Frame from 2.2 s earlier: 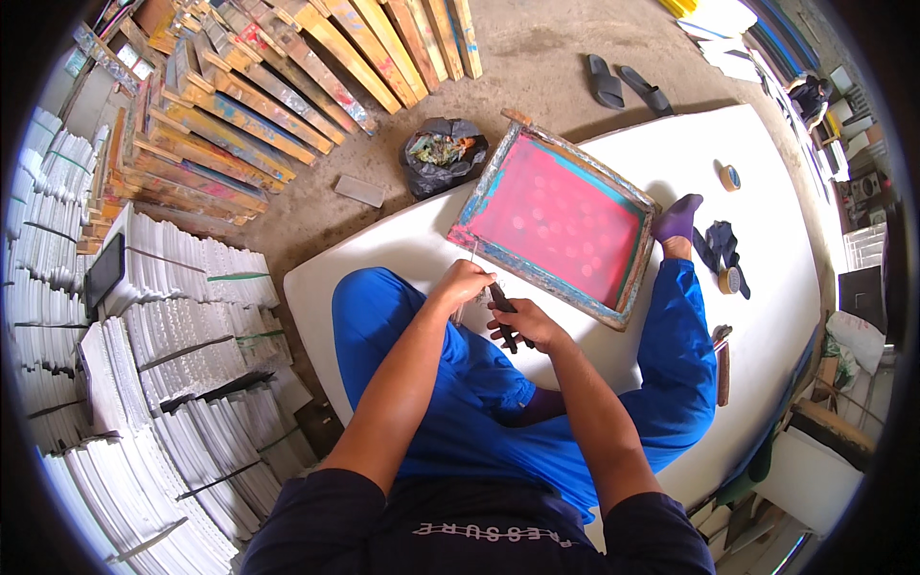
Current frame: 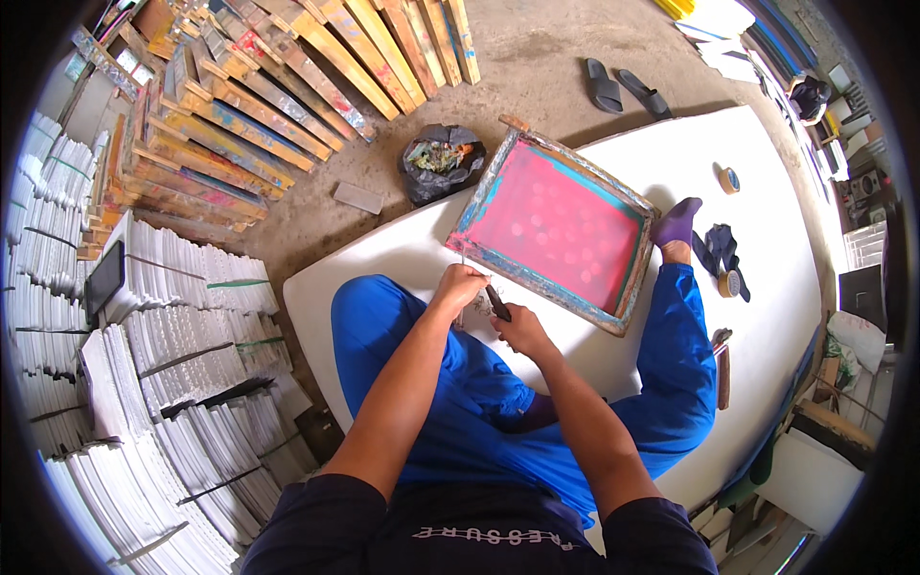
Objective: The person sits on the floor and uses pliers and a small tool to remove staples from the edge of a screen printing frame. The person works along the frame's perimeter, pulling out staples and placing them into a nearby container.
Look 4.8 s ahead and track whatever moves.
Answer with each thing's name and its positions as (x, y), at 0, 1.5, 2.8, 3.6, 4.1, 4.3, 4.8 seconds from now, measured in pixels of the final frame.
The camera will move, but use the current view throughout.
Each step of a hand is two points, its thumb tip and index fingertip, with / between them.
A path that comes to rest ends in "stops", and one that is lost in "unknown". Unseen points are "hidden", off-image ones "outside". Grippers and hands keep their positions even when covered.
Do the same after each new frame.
black pliers: (499, 306) (506, 295) (507, 300) (507, 273) (507, 281) (517, 285) (504, 296)
right hand: (493, 319)/(502, 321) (501, 303)/(511, 302) (497, 301)/(500, 310) (503, 281)/(518, 289) (503, 288)/(518, 284) (510, 288)/(523, 286) (494, 298)/(498, 306)

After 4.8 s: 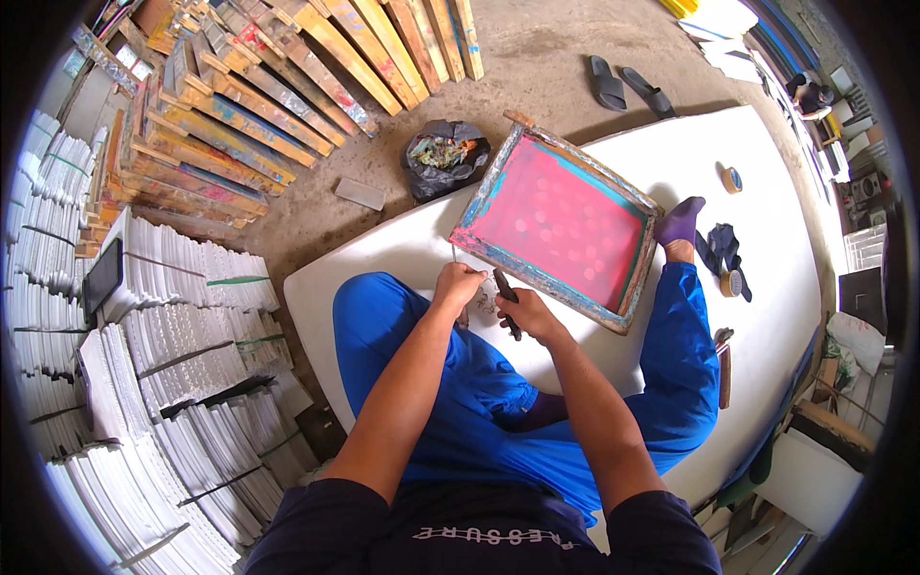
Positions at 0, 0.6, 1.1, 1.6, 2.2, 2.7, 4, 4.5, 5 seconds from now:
black pliers: (507, 298) (504, 293) (498, 277) (499, 266) (505, 278) (497, 290) (494, 271) stops
left hand: (487, 271)/(479, 281) (482, 262)/(478, 275) (478, 260)/(478, 272) (475, 256)/(475, 264) (481, 256)/(482, 262) (478, 260)/(475, 270) (473, 257)/(475, 260) stops
right hand: (497, 300)/(502, 308) (494, 277)/(494, 288) (495, 287)/(509, 290) (503, 279)/(512, 282) (501, 282)/(516, 282) (488, 291)/(491, 301) (499, 284)/(508, 282) stops

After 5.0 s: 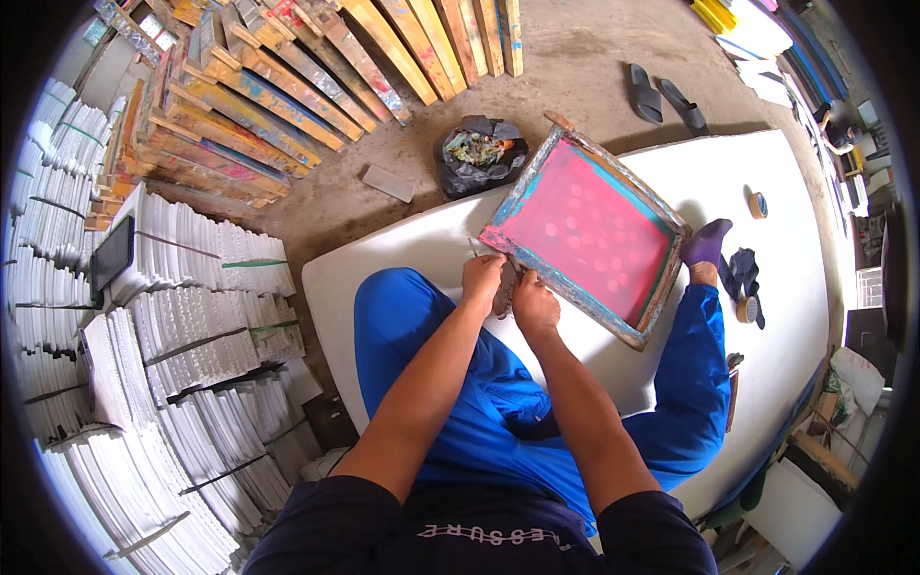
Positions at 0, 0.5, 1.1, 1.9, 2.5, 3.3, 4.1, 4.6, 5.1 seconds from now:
black pliers: (519, 272) (522, 292) (534, 287) (524, 273) (521, 306) (524, 319) (529, 289) (530, 287) (519, 263)
small screwdriver: (484, 276) (485, 282) (478, 285) (484, 280) (487, 290) (491, 280) (448, 258) (463, 262) (461, 261)
left hand: (504, 255)/(506, 261) (509, 262)/(506, 268) (504, 260)/(500, 275) (505, 252)/(505, 265) (517, 276)/(514, 284) (523, 286)/(528, 268) (479, 254)/(470, 230) (489, 265)/(478, 235) (487, 264)/(474, 229)
right hand: (521, 284)/(531, 283) (518, 301)/(525, 299) (527, 283)/(527, 292) (519, 281)/(533, 286) (513, 315)/(523, 321) (518, 326)/(518, 333) (522, 277)/(519, 284) (523, 271)/(521, 282) (511, 277)/(524, 280)

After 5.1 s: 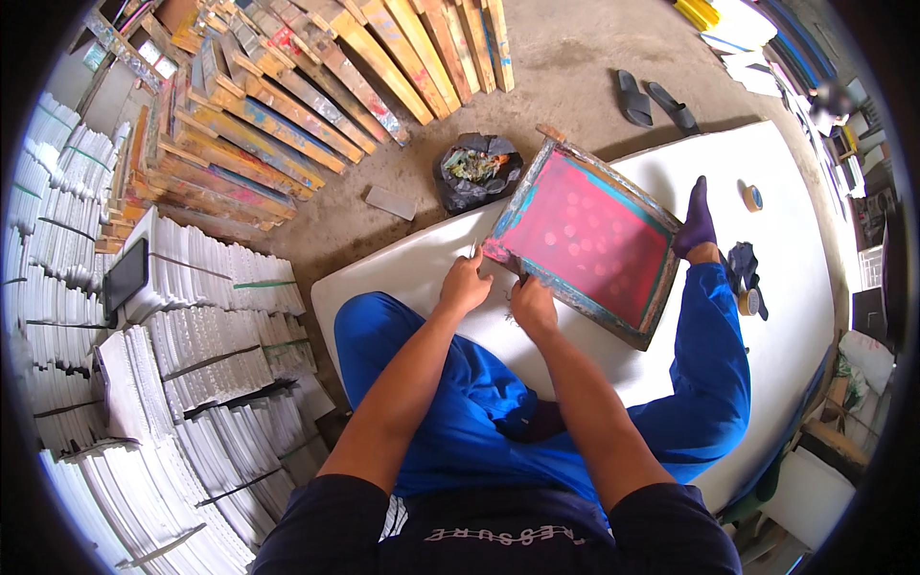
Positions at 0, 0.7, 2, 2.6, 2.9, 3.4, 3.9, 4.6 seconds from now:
black pliers: (522, 275) (527, 303) (525, 295) (523, 295) (517, 278) (509, 302) (519, 322) (517, 294)
small screwdriver: (466, 276) (462, 275) (463, 300) (469, 298) (472, 296) (473, 299) (476, 304) (467, 302)
left hand: (490, 277)/(476, 244) (490, 273)/(471, 240) (492, 279)/(486, 297) (497, 276)/(490, 290) (500, 274)/(493, 290) (498, 279)/(499, 286) (503, 293)/(500, 300) (497, 289)/(490, 289)
right hand: (515, 288)/(527, 291) (522, 314)/(534, 316) (517, 287)/(515, 297) (512, 276)/(513, 293) (508, 291)/(521, 295) (504, 313)/(519, 315) (508, 329)/(516, 339) (508, 282)/(506, 292)

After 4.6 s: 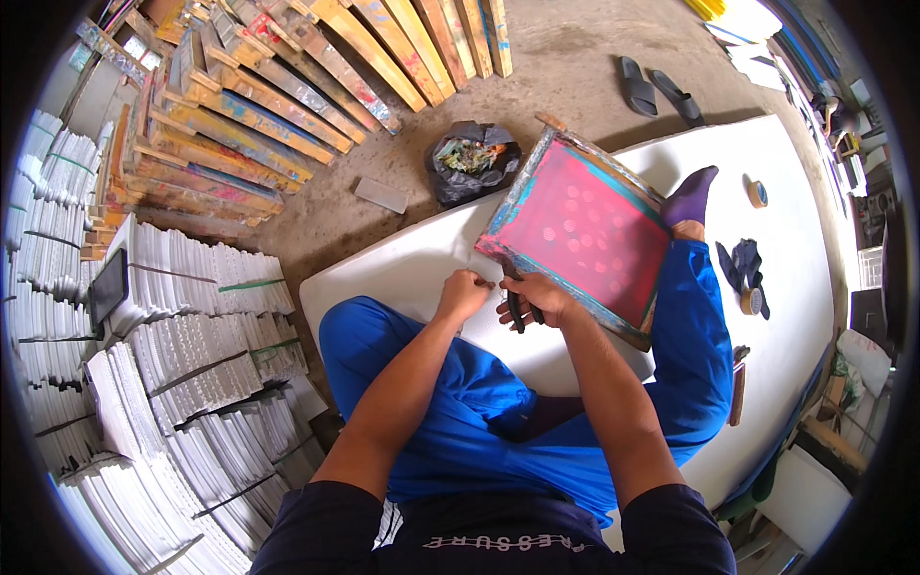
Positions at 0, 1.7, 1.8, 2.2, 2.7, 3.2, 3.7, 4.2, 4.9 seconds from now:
black pliers: (513, 290) (509, 273) (509, 271) (515, 266) (519, 271) (523, 278) (522, 311) (523, 297) (520, 287)
left hand: (493, 285)/(485, 285) (497, 276)/(490, 282) (497, 275)/(490, 281) (502, 270)/(495, 276) (503, 269)/(498, 278) (498, 266)/(498, 276) (510, 286)/(504, 292) (496, 275)/(485, 283) (495, 263)/(489, 273)
right hand: (504, 278)/(502, 288) (512, 286)/(522, 286) (512, 286)/(522, 286) (524, 280)/(530, 273) (526, 283)/(533, 283) (517, 287)/(534, 285) (518, 324)/(524, 326) (519, 296)/(519, 307) (509, 268)/(509, 284)

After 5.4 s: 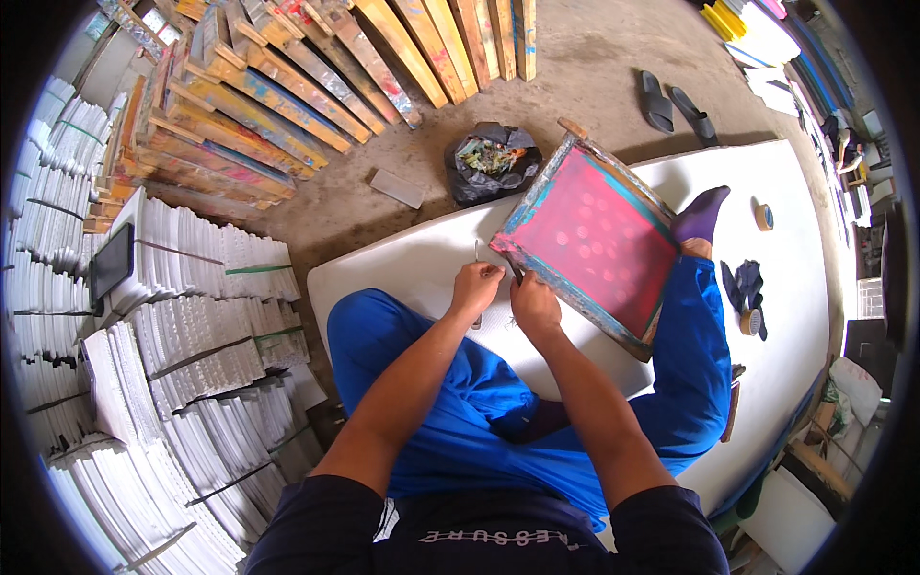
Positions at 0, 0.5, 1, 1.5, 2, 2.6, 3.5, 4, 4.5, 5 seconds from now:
black pliers: (517, 272) (516, 259) (521, 267) (518, 299) (523, 283) (523, 273) (514, 245) (517, 258) (515, 290) (537, 315)
left hand: (504, 266)/(497, 272) (508, 268)/(503, 274) (507, 264)/(500, 272) (510, 273)/(507, 282) (503, 274)/(493, 289) (500, 262)/(496, 273) (500, 258)/(497, 271) (500, 257)/(499, 270) (505, 263)/(504, 273) (514, 284)/(506, 286)
right hand: (514, 281)/(530, 282) (518, 273)/(527, 283) (518, 278)/(533, 275) (515, 313)/(528, 309) (522, 269)/(516, 281) (511, 256)/(513, 274) (524, 258)/(529, 258) (511, 267)/(527, 271) (512, 302)/(524, 297) (530, 330)/(540, 324)

